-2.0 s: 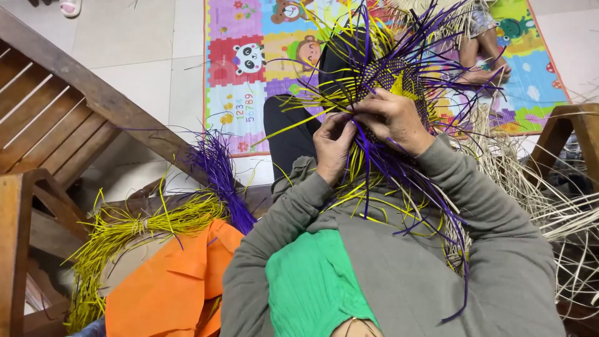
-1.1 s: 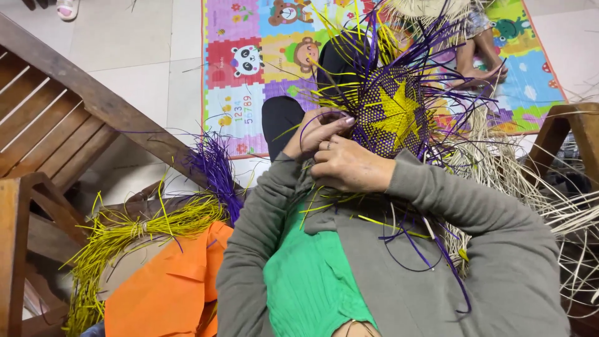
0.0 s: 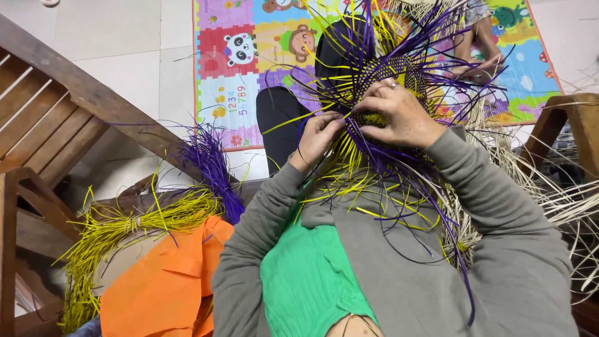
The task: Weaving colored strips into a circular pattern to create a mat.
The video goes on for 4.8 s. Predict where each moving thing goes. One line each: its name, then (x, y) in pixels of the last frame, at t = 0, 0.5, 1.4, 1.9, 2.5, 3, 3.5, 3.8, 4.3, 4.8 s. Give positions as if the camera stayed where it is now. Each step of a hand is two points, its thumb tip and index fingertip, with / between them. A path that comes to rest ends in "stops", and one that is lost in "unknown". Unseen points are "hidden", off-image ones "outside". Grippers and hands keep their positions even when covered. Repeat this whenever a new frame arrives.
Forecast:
purple and yellow woven mat: (391, 101) (390, 99) (390, 100) (390, 100) (393, 99) (393, 100) (396, 101) (398, 105) (402, 104) (405, 101)
left hand: (341, 124)/(347, 123) (340, 121)/(346, 123) (343, 134)/(346, 116) (341, 126)/(342, 109) (343, 123)/(345, 119) (349, 121)/(348, 118) (349, 123)/(347, 120) (351, 122)/(349, 118) (352, 126)/(351, 120) (351, 129)/(353, 122)
right hand: (362, 127)/(356, 109) (360, 126)/(357, 107) (355, 125)/(355, 109) (354, 125)/(353, 108) (362, 131)/(357, 128) (362, 130)/(353, 119) (356, 114)/(353, 113) (363, 116)/(365, 110) (364, 122)/(367, 114) (364, 116)/(365, 116)

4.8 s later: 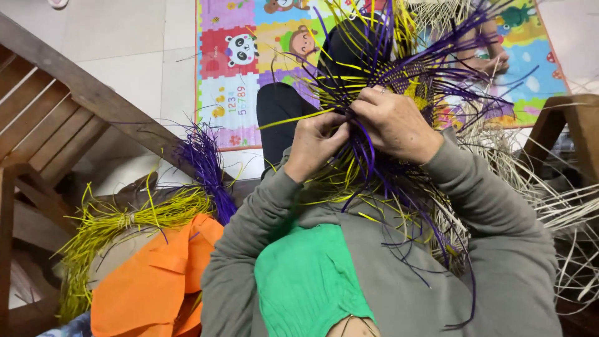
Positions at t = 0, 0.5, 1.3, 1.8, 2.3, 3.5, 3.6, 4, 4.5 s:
left hand: (346, 129)/(347, 122) (349, 127)/(345, 112) (347, 129)/(349, 125) (348, 130)/(347, 133) (350, 127)/(351, 124) (359, 140)/(355, 136) (357, 138)/(353, 138) (358, 132)/(353, 129) (354, 131)/(350, 140)
right hand: (358, 116)/(358, 116) (356, 116)/(359, 118) (363, 128)/(355, 133) (353, 117)/(354, 113) (357, 120)/(356, 115) (362, 122)/(355, 122) (362, 119)/(358, 117) (365, 124)/(367, 119) (362, 115)/(361, 114)

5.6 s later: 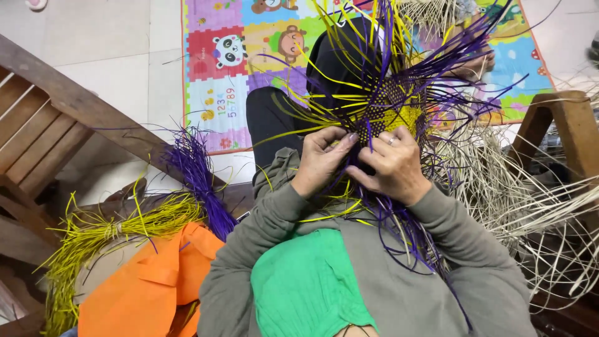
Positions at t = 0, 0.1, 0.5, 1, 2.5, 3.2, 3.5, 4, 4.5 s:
left hand: (352, 136)/(350, 139) (351, 134)/(349, 137) (356, 136)/(350, 137) (353, 142)/(355, 135) (335, 144)/(339, 148) (339, 147)/(343, 150) (346, 141)/(351, 142) stops
right hand: (346, 162)/(365, 158) (348, 162)/(362, 152) (353, 154)/(361, 129) (359, 140)/(359, 136) (362, 150)/(360, 138) (345, 138)/(350, 135) (354, 151)/(351, 149) (352, 130)/(354, 128) (360, 142)/(357, 145)

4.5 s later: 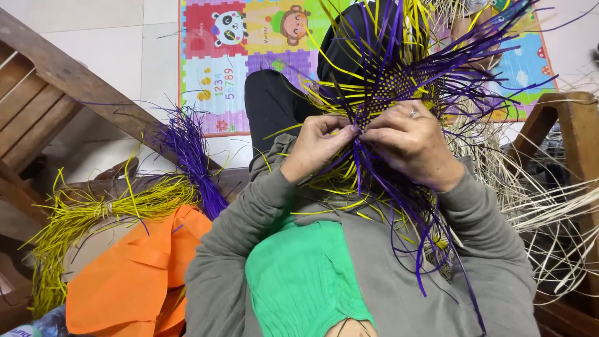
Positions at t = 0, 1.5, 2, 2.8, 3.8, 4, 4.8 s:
left hand: (353, 132)/(355, 134) (353, 125)/(347, 119) (359, 133)/(357, 122) (350, 135)/(347, 134) (346, 132)/(349, 132) (353, 133)/(351, 133) (353, 130)/(354, 130)
right hand: (369, 134)/(366, 137) (369, 128)/(367, 123) (368, 122)/(362, 118) (340, 179)/(326, 172) (359, 122)/(356, 115) (355, 122)/(353, 110) (363, 119)/(364, 116)

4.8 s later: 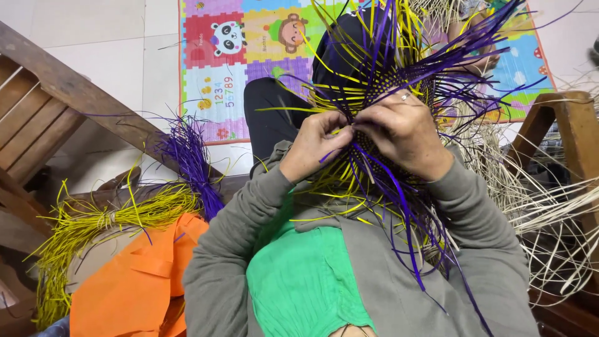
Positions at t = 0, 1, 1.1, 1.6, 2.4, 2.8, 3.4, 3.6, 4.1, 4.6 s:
purple and yellow woven mat: (398, 110) (400, 111) (400, 110) (404, 109) (403, 111) (404, 113) (403, 113) (403, 114) (407, 114) (410, 114)
left hand: (350, 134)/(351, 133) (355, 131)/(354, 129) (355, 129)/(355, 126) (359, 129)/(359, 123) (354, 119)/(354, 122) (362, 123)/(359, 126) (362, 123)/(356, 132) (359, 124)/(354, 124) (364, 126)/(353, 122) (367, 128)/(358, 123)
right hand: (359, 122)/(360, 119) (362, 113)/(363, 112) (369, 115)/(364, 113) (365, 116)/(359, 106) (374, 139)/(375, 137) (380, 138)/(376, 137) (372, 136)/(372, 134) (369, 143)/(368, 138) (372, 154)/(363, 144) (377, 147)/(370, 142)

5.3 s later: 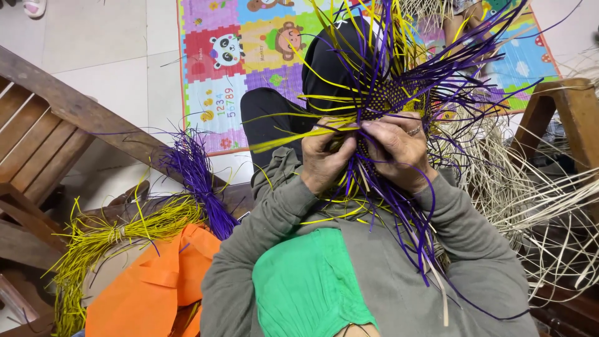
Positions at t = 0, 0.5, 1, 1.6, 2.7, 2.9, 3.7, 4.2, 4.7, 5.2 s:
left hand: (355, 134)/(355, 128) (353, 127)/(357, 120) (331, 138)/(334, 134) (341, 136)/(339, 137) (340, 137)/(344, 132) (343, 139)/(346, 135) (339, 135)/(344, 132) (343, 138)/(348, 137) (344, 134)/(349, 135) (349, 135)/(348, 136)
right hand: (367, 134)/(361, 125) (364, 139)/(355, 135) (367, 135)/(360, 125) (369, 131)/(357, 124) (366, 152)/(355, 127) (357, 141)/(354, 127) (349, 136)/(350, 133) (348, 132)/(346, 133) (355, 135)/(349, 136) (358, 129)/(355, 128)

